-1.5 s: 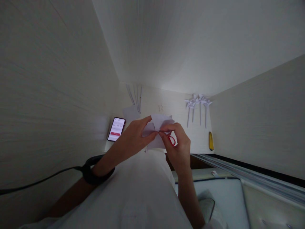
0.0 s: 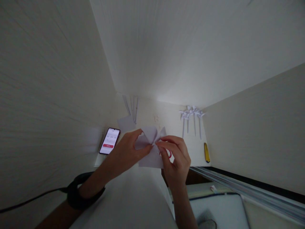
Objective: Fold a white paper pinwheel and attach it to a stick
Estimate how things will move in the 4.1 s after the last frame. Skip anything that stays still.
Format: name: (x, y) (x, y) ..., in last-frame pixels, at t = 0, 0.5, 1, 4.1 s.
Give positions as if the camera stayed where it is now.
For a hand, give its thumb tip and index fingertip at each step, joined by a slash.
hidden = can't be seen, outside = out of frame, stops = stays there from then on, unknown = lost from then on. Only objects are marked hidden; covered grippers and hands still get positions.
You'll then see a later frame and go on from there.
partly folded white paper pinwheel: (151, 145) (153, 146) (151, 145) (148, 159)
left hand: (151, 144)/(150, 142) (150, 144)/(150, 141) (150, 144)/(156, 138) (144, 158)/(151, 146)
right hand: (162, 146)/(157, 145) (165, 145)/(160, 142) (160, 148)/(152, 145) (210, 159)/(204, 144)

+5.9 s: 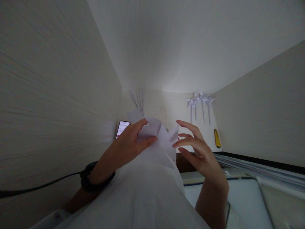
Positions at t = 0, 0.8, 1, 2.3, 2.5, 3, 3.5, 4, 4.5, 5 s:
right hand: (179, 149)/(173, 148) (170, 143)/(171, 144) (169, 142)/(169, 144) (167, 138)/(168, 140) (167, 138)/(167, 140) (167, 137)/(167, 139) (164, 136)/(166, 139) (164, 137)/(165, 137) (164, 137)/(165, 137) (168, 132)/(165, 135)

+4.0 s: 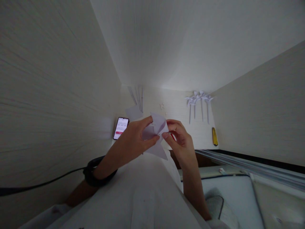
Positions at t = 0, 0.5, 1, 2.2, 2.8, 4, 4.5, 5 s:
left hand: (159, 135)/(158, 128) (160, 134)/(160, 127) (161, 132)/(161, 124) (162, 136)/(162, 125) (166, 140)/(162, 128) (161, 136)/(162, 131) (162, 135)/(164, 129) (165, 136)/(166, 129)
right hand: (163, 134)/(164, 133) (163, 134)/(164, 134) (167, 129)/(165, 132) (169, 134)/(165, 134) (169, 135)/(166, 133) (171, 139)/(165, 139) stops

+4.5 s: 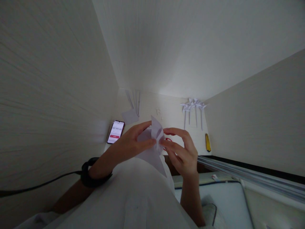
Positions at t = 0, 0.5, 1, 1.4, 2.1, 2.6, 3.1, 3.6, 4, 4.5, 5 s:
partly folded white paper pinwheel: (156, 142) (155, 140) (154, 136) (153, 133) (154, 134) (153, 134) (152, 132) (150, 127) (150, 129) (152, 132) (151, 129)
left hand: (157, 140)/(159, 133) (161, 141)/(161, 134) (160, 138)/(160, 131) (159, 133)/(157, 129) (159, 133)/(158, 127) (158, 132)/(156, 127) (159, 130)/(156, 125) (154, 125)/(152, 122) (154, 127)/(154, 123) (155, 127)/(155, 125) (153, 126)/(153, 122)
right hand: (166, 144)/(159, 144) (165, 143)/(158, 143) (167, 144)/(163, 138) (157, 147)/(163, 132) (160, 145)/(159, 140) (159, 146)/(156, 144) (159, 141)/(157, 139) (156, 137)/(154, 134) (155, 152)/(153, 153) (158, 158)/(159, 148) (150, 144)/(150, 144)

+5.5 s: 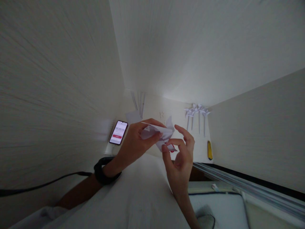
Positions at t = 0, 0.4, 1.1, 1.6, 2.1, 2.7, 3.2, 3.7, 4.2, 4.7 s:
partly folded white paper pinwheel: (160, 134) (161, 134) (163, 135) stops
right hand: (165, 146)/(165, 146) (168, 143)/(168, 145) (168, 142)/(170, 144) (172, 141)/(171, 140) (171, 143)/(171, 138) (171, 142)/(168, 141) (172, 142)/(168, 142) (175, 142)/(173, 139) (172, 146)/(178, 134) (163, 153)/(168, 150)

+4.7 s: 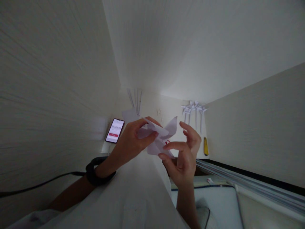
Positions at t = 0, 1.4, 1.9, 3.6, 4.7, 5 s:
right hand: (159, 151)/(163, 148) (151, 151)/(153, 146) (150, 152)/(154, 141) (165, 152)/(161, 153) (166, 148)/(165, 149) (163, 145)/(165, 148)

